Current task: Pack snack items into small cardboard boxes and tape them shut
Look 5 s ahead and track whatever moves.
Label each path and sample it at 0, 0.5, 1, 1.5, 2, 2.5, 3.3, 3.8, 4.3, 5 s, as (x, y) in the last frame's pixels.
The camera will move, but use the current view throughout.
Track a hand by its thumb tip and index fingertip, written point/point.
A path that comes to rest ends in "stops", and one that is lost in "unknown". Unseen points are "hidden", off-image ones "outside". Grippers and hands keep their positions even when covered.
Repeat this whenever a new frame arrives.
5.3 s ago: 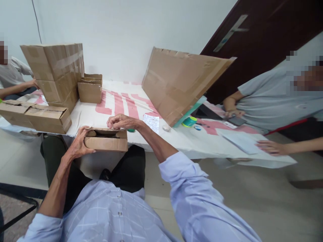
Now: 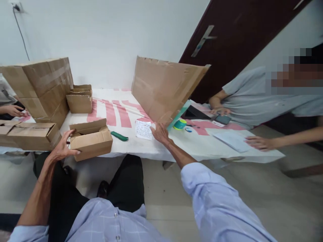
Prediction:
small cardboard box with open flaps: (91, 141) (92, 144) (94, 146) (99, 146) (96, 140) (94, 138) stops
colorful snack packet: hidden hidden (94, 147) (97, 149) (97, 130) (89, 132) (84, 125) (84, 123) (79, 86) (93, 94)
left hand: (80, 151)/(76, 130) (82, 158)/(77, 135) (83, 159)/(78, 136) (86, 161)/(82, 137) (83, 149)/(79, 127) (83, 135)/(80, 124) (77, 130)/(74, 121) (77, 126)/(74, 121) (66, 96)/(62, 84) (85, 101)/(82, 97)
right hand: (147, 123)/(148, 125) (104, 145)/(103, 142) (105, 149)/(103, 151) (103, 148)/(102, 146) (105, 124)/(104, 125) (100, 126)/(97, 122) (97, 119)/(99, 120) (94, 117)/(98, 120) (100, 85)/(100, 85) (102, 97)/(105, 95)

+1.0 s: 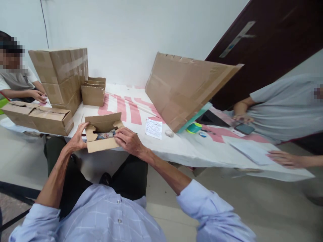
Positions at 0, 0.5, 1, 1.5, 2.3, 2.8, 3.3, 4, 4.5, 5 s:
small cardboard box with open flaps: (104, 134) (109, 136) (106, 129) (105, 127) stops
colorful snack packet: (105, 135) (106, 138) (110, 118) (105, 116) (100, 110) (99, 109) (104, 69) (111, 82) (106, 90) (98, 101)
left hand: (93, 144)/(90, 123) (95, 146)/(94, 124) (93, 136)/(91, 114) (98, 120)/(95, 110) (92, 115)/(89, 108) (92, 112)/(88, 107) (89, 79)/(85, 68) (102, 88)/(99, 84) (98, 97)/(97, 92) (92, 112)/(88, 108)
right hand: (116, 138)/(113, 140) (112, 138)/(111, 136) (118, 114)/(117, 115) (115, 113)/(113, 110) (113, 107)/(113, 109) (109, 105)/(111, 109) (123, 71)/(120, 72) (119, 87)/(121, 86) (113, 97)/(113, 95) (105, 106)/(106, 106)

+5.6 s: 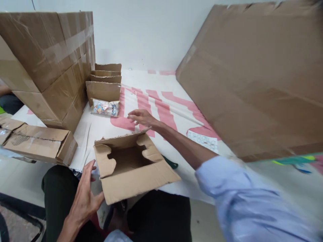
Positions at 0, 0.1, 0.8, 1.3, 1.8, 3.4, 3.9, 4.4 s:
small cardboard box with open flaps: (130, 167) (130, 166) (127, 150) (139, 166) (109, 137) (109, 87) stops
right hand: (127, 119)/(129, 118) (136, 132)/(138, 133) (154, 134)/(146, 118) (159, 143)/(152, 139) (142, 135)/(134, 123) (145, 165)/(140, 167) (140, 160)/(136, 162) (160, 151)/(162, 144)

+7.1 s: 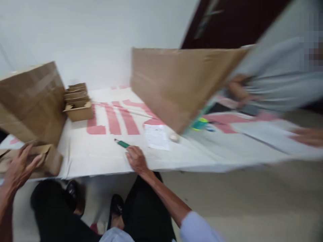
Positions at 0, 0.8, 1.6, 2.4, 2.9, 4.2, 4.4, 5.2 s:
small taped cardboard box: (34, 161) (33, 172) (71, 165) (89, 155) (90, 154) (91, 154) (92, 152) (93, 151)
small white sticker: hidden hidden hidden (76, 161) (91, 155) stops
left hand: (35, 154)/(30, 148) (37, 163)/(33, 157) (61, 186)/(53, 160) (89, 178)/(71, 152) (102, 170)/(83, 148) (105, 167)/(85, 148) (104, 167)/(85, 147) (105, 163)/(85, 147)
right hand: (127, 152)/(124, 151) (129, 159)/(127, 157) (108, 158)/(107, 152) (113, 146)/(112, 143) (87, 152)/(86, 154) (89, 155)/(89, 157) (90, 151)/(89, 154) (92, 150)/(91, 153)

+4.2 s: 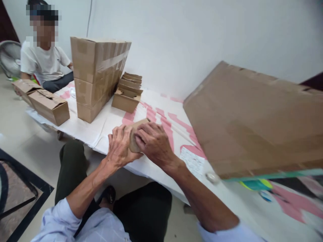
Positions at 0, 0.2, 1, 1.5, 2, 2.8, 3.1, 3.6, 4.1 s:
small taped cardboard box: (138, 135) (140, 134) (141, 134) (142, 135) (142, 134) (144, 135) (144, 135) (147, 135) (147, 131)
small white sticker: (137, 136) (137, 136) (139, 135) (140, 136) (139, 136) (141, 137) (142, 137) (144, 139) (157, 138)
left hand: (143, 153)/(134, 128) (142, 153)/(135, 127) (145, 150)/(135, 126) (144, 150)/(136, 128) (143, 149)/(135, 128) (143, 151)/(137, 128) (145, 149)/(137, 128) (144, 148)/(139, 128) (144, 146)/(140, 124)
right hand: (137, 135)/(134, 137) (141, 133)/(136, 134) (143, 133)/(138, 135) (144, 133)/(140, 136) (143, 133)/(139, 136) (145, 134)/(142, 138) (146, 134)/(143, 138) (147, 135)/(143, 137) (161, 137)/(158, 139)

